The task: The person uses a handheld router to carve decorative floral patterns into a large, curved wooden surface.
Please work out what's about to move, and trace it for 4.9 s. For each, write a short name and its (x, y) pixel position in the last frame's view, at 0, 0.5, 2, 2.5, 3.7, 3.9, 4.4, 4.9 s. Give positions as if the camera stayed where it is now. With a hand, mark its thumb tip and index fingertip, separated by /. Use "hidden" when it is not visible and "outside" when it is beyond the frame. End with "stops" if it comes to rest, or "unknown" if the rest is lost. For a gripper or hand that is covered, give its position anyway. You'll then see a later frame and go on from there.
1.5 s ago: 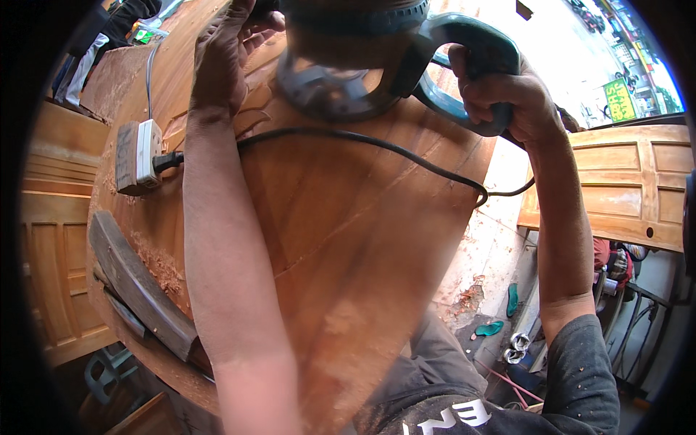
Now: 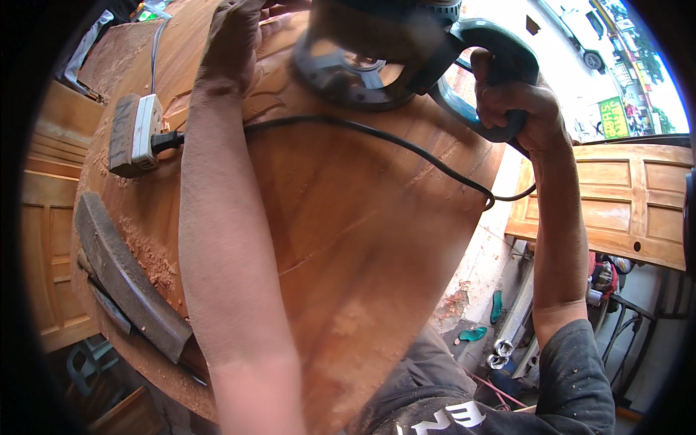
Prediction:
teal handheld wood router: (375, 39) (372, 39) (375, 39) (381, 37) (395, 40) (398, 42) (395, 41) (386, 42)
right hand: (496, 94)/(475, 75) (496, 92)/(477, 76) (497, 89)/(477, 72) (500, 92)/(479, 70) (510, 96)/(489, 78) (511, 99)/(492, 79) (507, 100)/(487, 77) (500, 100)/(478, 76)

